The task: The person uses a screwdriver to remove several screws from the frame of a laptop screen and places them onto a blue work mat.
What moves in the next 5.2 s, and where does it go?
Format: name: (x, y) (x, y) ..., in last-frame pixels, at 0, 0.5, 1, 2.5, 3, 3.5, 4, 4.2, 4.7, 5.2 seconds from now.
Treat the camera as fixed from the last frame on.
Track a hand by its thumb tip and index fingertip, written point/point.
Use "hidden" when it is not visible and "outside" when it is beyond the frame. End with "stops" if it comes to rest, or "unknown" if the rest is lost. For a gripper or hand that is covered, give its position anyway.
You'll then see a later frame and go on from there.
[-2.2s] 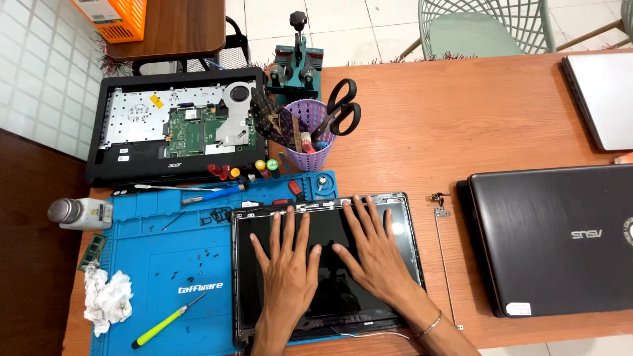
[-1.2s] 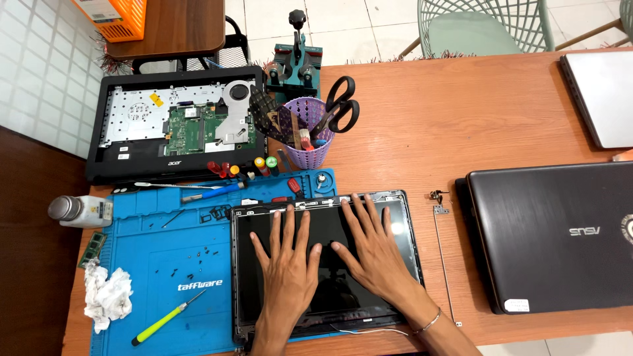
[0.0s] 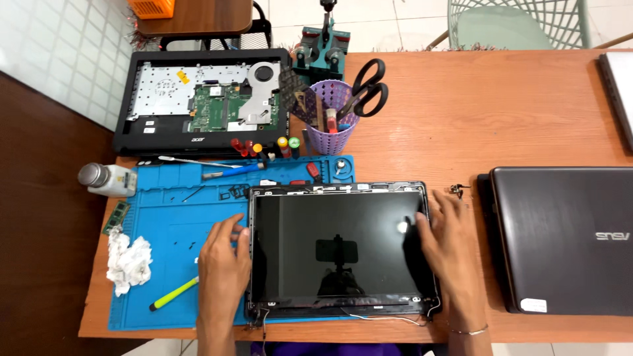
laptop screen panel in its lid frame: (340, 249) (346, 249) (343, 247) (346, 234) (338, 234) stops
lime green screwdriver: (181, 291) (181, 291) (181, 291) (181, 291) (181, 290) (182, 290) (176, 282) (178, 278) (198, 247) (227, 217)
left hand: (245, 231)/(240, 215) (251, 235)/(246, 224) (252, 235)/(249, 221) (248, 224)/(252, 210) (206, 258)/(209, 248) (189, 295)/(187, 285) (181, 285)/(182, 276) (184, 280)/(184, 272) (201, 247)/(201, 241) (243, 216)/(236, 218)
right hand: (418, 213)/(437, 187) (439, 224)/(438, 210) (435, 225)/(433, 211) (436, 213)/(438, 194) (355, 226)/(360, 190) (262, 252)/(261, 204) (250, 230)/(260, 179) (247, 228)/(261, 177) stops

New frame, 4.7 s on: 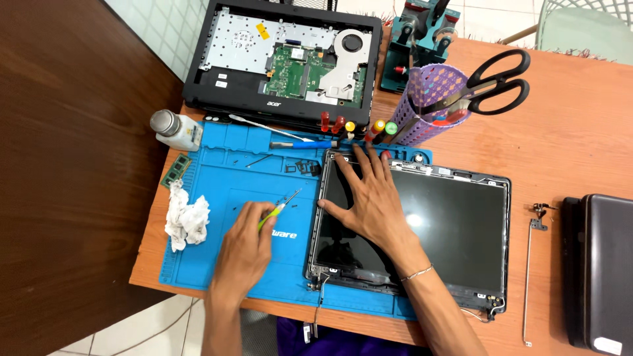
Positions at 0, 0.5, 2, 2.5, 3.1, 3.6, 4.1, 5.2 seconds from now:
lime green screwdriver: (270, 217) (301, 191) (229, 214) (246, 203) (274, 203) (308, 194) (322, 197) (306, 159)
left hand: (272, 217)/(270, 209) (317, 192)/(307, 193) (238, 210)/(240, 200) (258, 204)/(257, 195) (286, 205)/(287, 199) (320, 195)/(319, 191) (327, 199)/(326, 194) (304, 161)/(292, 163)
right hand: (319, 204)/(340, 154) (321, 202)/(339, 152) (320, 207)/(337, 156) (311, 195)/(308, 177) (327, 202)/(326, 189) (357, 198)/(356, 192) (362, 204)/(363, 196) (338, 190)/(343, 164)

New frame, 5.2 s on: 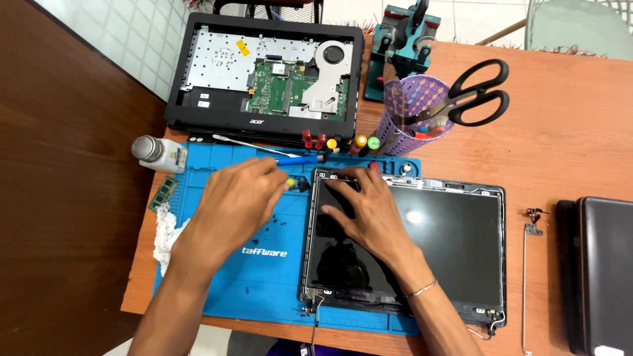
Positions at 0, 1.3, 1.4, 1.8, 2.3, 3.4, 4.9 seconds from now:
lime green screwdriver: (288, 183) (315, 159) (316, 158) (319, 158) (320, 157) (319, 156) (324, 157)
left hand: (286, 185)/(274, 188) (304, 170)/(305, 168) (306, 170)/(308, 166) (307, 172)/(310, 166) (309, 172)/(309, 168) (305, 166)/(305, 166) (303, 170)/(304, 164)
right hand: (325, 209)/(330, 182) (313, 220)/(319, 177) (313, 219)/(318, 175) (316, 218)/(319, 175) (315, 218)/(320, 175) (318, 217)/(326, 174) (333, 196)/(342, 163)

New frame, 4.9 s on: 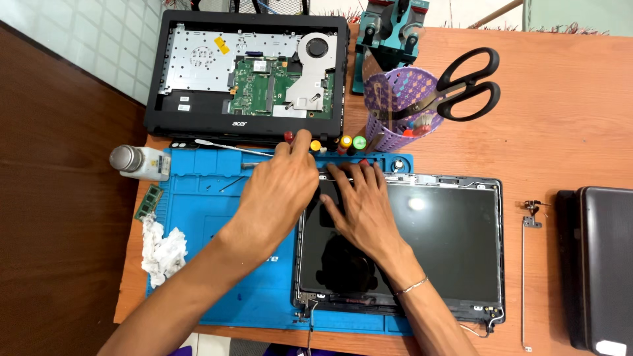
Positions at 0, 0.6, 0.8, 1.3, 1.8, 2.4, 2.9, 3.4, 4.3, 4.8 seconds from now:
lime green screwdriver: (312, 160) (308, 168) hidden hidden hidden (314, 172) (265, 192) (236, 231) (216, 236) (226, 235)
left hand: (290, 174)/(291, 168) (291, 187)/(293, 179) (298, 191)/(298, 186) (299, 186)/(298, 179) (308, 193)/(310, 183) (290, 183)/(297, 168) (265, 194)/(252, 189) (238, 234)/(230, 232) (218, 237)/(213, 238) (220, 235)/(215, 238)
right hand: (324, 198)/(332, 164) (326, 207)/(335, 177) (326, 207)/(335, 177) (327, 208)/(336, 177) (324, 212)/(324, 187) (325, 213)/(321, 186) (320, 214)/(318, 189) (283, 238)/(281, 227) (280, 234)/(276, 221) (272, 237)/(270, 227)

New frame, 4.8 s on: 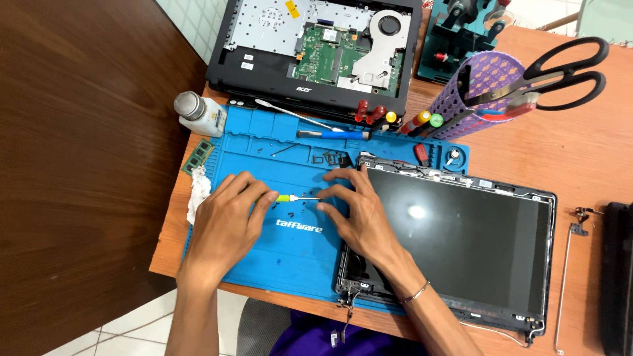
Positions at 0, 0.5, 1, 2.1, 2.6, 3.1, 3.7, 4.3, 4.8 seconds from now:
laptop screen panel in its lid frame: (448, 244) (448, 244) (448, 244) (448, 244) (448, 244) (447, 244) (463, 245) stops
lime green screwdriver: (278, 199) (288, 198) (291, 200) (283, 196) (272, 202) (332, 253) (353, 264) (314, 212) (320, 213)
left hand: (273, 197)/(266, 200) (283, 196)/(275, 199) (290, 198)/(282, 200) (286, 199)/(276, 198) (275, 205)/(268, 204) (324, 248)/(323, 257) (346, 256)/(349, 258) (317, 210)/(313, 215) (317, 212)/(314, 214)
right hand: (319, 208)/(319, 198) (330, 204)/(330, 197) (332, 208)/(334, 199) (362, 211)/(365, 186) (362, 202)/(367, 171) (388, 183)/(390, 162) (405, 184)/(411, 161) (388, 194)/(392, 170) (365, 202)/(365, 185)

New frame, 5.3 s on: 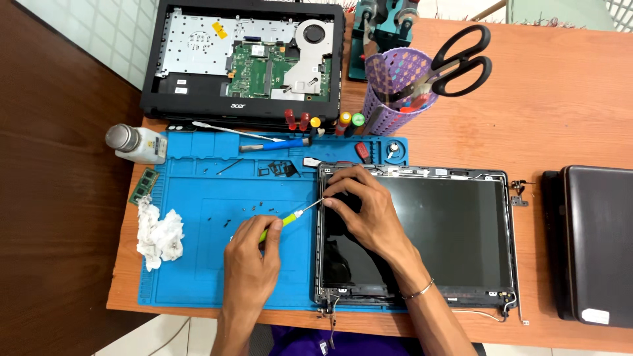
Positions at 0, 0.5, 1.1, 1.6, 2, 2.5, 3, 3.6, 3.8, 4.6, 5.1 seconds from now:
lime green screwdriver: (280, 224) (290, 217) (310, 168) (315, 164) (327, 159) hidden hidden (317, 161) (306, 164) (174, 218) (154, 258)
left hand: (278, 220)/(276, 223) (292, 220)/(285, 215) (309, 167)/(298, 170) (313, 166)/(304, 167) (304, 167)/(309, 157) (324, 167)/(325, 158) (322, 165)/(320, 156) (299, 164)/(307, 152) (291, 168)/(298, 154) (182, 221)/(172, 220) (158, 258)/(155, 258)
right hand: (324, 203)/(329, 193) (336, 205)/(340, 196) (333, 197)/(336, 169) (334, 194)/(335, 171) (336, 193)/(336, 169) (337, 192)/(338, 171) (339, 191)/(338, 172) (337, 193)/(335, 171) (335, 193)/(334, 170) (272, 215)/(270, 209) (266, 213)/(263, 206)

